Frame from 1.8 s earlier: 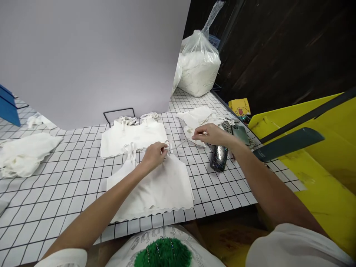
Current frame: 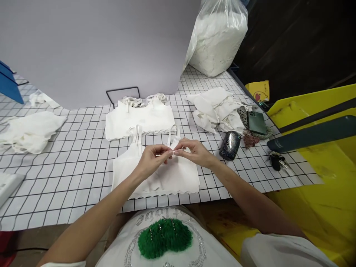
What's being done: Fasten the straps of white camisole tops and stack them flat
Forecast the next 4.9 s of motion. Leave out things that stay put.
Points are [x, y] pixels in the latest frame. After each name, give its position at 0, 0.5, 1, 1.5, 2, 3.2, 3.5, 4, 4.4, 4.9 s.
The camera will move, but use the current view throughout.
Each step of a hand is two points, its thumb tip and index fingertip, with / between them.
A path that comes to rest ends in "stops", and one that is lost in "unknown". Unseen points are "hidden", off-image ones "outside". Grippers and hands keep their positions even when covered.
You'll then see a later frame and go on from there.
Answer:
white camisole top: [210, 102] [210, 102] [210, 102] [210, 102] [210, 102] [210, 102] [210, 102] [217, 56] [171, 109] [145, 114]
left hand: [175, 151]/[173, 155] [166, 161]/[165, 157] [170, 162]/[168, 161] [171, 162]/[172, 165] [171, 163]/[171, 165] [146, 188]/[147, 166] [144, 172]/[148, 156] [163, 82]/[157, 61] [121, 70]/[129, 89] [129, 77]/[142, 83]
right hand: [172, 153]/[173, 154] [174, 151]/[174, 154] [176, 153]/[176, 158] [176, 156]/[178, 162] [174, 157]/[177, 163] [179, 178]/[174, 158] [214, 109]/[215, 111] outside [227, 33]/[222, 58] [170, 37]/[162, 63]

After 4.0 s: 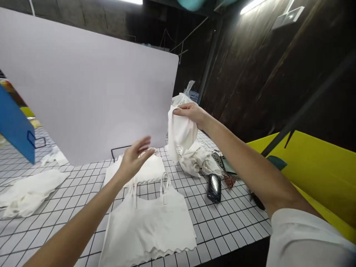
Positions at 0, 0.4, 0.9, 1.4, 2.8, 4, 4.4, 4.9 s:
white camisole top: [181, 132] [160, 160] [144, 164] [138, 164] [143, 176] [148, 129] [150, 193] [150, 222]
left hand: [155, 148]/[152, 137] [136, 145]/[138, 151] [139, 148]/[144, 148] [131, 147]/[133, 152] [120, 180]/[123, 186] [104, 125]/[101, 125] [115, 197]/[116, 203] [108, 254]/[112, 242]
right hand: [171, 111]/[174, 114] [175, 135]/[179, 138] [157, 131]/[154, 137] [144, 137]/[147, 136] [172, 153]/[173, 155] [178, 119]/[179, 121] [180, 189]/[180, 191] [187, 234]/[180, 230]

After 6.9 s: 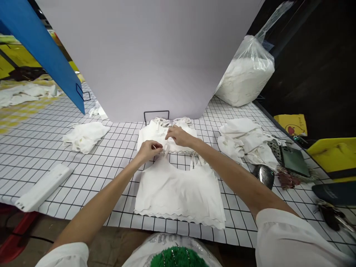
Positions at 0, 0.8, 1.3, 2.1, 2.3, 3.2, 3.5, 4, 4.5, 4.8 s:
white camisole top: [179, 191] [180, 191] [178, 191] [180, 201] [182, 200] [181, 196] [180, 197] stops
left hand: [164, 149]/[163, 149] [175, 144]/[172, 149] [171, 149]/[169, 152] [175, 168]/[176, 171] [174, 173]/[176, 175] [161, 192]/[166, 193] [159, 189]/[160, 189] [161, 178]/[159, 170] [155, 176]/[150, 173] [153, 175]/[154, 174]
right hand: [171, 137]/[166, 141] [173, 139]/[163, 134] [188, 137]/[193, 139] [180, 187]/[166, 189] [176, 169]/[175, 175] [168, 153]/[173, 161] [170, 163]/[170, 153] [168, 172]/[168, 174] [167, 169]/[166, 171] [159, 169]/[160, 173]

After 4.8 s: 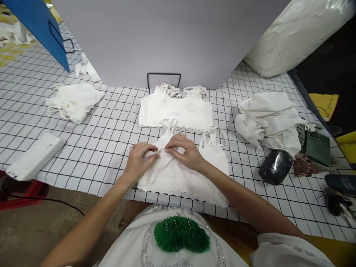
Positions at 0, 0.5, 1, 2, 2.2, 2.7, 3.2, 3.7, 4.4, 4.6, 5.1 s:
white camisole top: [184, 177] [182, 178] [182, 178] [184, 170] [184, 170] [190, 175] [195, 180] [187, 176] [190, 179] stops
left hand: [157, 153]/[158, 152] [158, 154]/[160, 154] [158, 154]/[161, 156] [169, 178]/[170, 154] [168, 175]/[171, 154] [200, 155]/[198, 147] [228, 153]/[228, 150] [223, 149]/[228, 149] [218, 143]/[217, 140] [227, 161]/[223, 165] [227, 171]/[217, 172]
right hand: [165, 148]/[166, 152] [161, 149]/[160, 153] [162, 151]/[161, 157] [171, 177]/[164, 151] [208, 133]/[201, 125] [246, 120]/[243, 117] [288, 118]/[271, 121] [234, 158]/[229, 158] [235, 162]/[225, 167] [233, 147]/[222, 151] [222, 165]/[213, 154]

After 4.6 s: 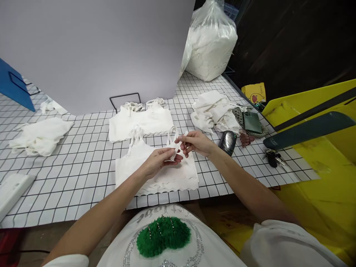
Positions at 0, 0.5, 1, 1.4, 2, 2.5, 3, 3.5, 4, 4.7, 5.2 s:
left hand: [177, 149]/[181, 154] [177, 156]/[175, 160] [166, 157]/[163, 153] [164, 157]/[158, 152] [155, 156]/[156, 158] [157, 159]/[157, 158] [158, 153]/[160, 159] [157, 151]/[160, 158] [160, 158]/[160, 161] [162, 161]/[160, 166] [161, 162]/[161, 167]
right hand: [177, 137]/[176, 143] [174, 153]/[169, 147] [176, 143]/[177, 145] [179, 133]/[179, 135] [163, 147]/[162, 152] [163, 150]/[163, 155] [166, 161]/[168, 164] [167, 159]/[167, 164] [166, 154]/[166, 158] [161, 156]/[162, 161] [162, 158]/[166, 163]

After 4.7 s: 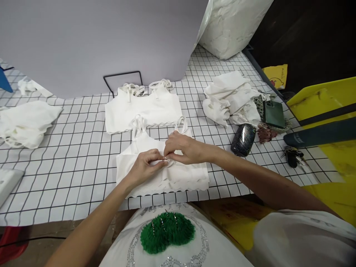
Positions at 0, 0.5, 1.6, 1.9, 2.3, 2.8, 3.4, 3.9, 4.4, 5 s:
white camisole top: [164, 172] [163, 172] [164, 172] [166, 169] [162, 168] [162, 166] [162, 164] [162, 166] stops
left hand: [169, 160]/[166, 164] [168, 161]/[167, 166] [168, 160]/[164, 164] [168, 158]/[167, 163] [130, 168]/[129, 163] [120, 182]/[123, 179] [135, 192]/[137, 189] [132, 157]/[127, 156] [151, 185]/[149, 162] [137, 174]/[141, 159]
right hand: [169, 154]/[169, 160] [170, 156]/[174, 161] [164, 151]/[166, 150] [166, 109]/[174, 118] [191, 148]/[195, 152] [208, 166]/[207, 171] [201, 184]/[197, 181] [191, 147]/[190, 147] [180, 184]/[183, 159] [238, 96]/[232, 92]

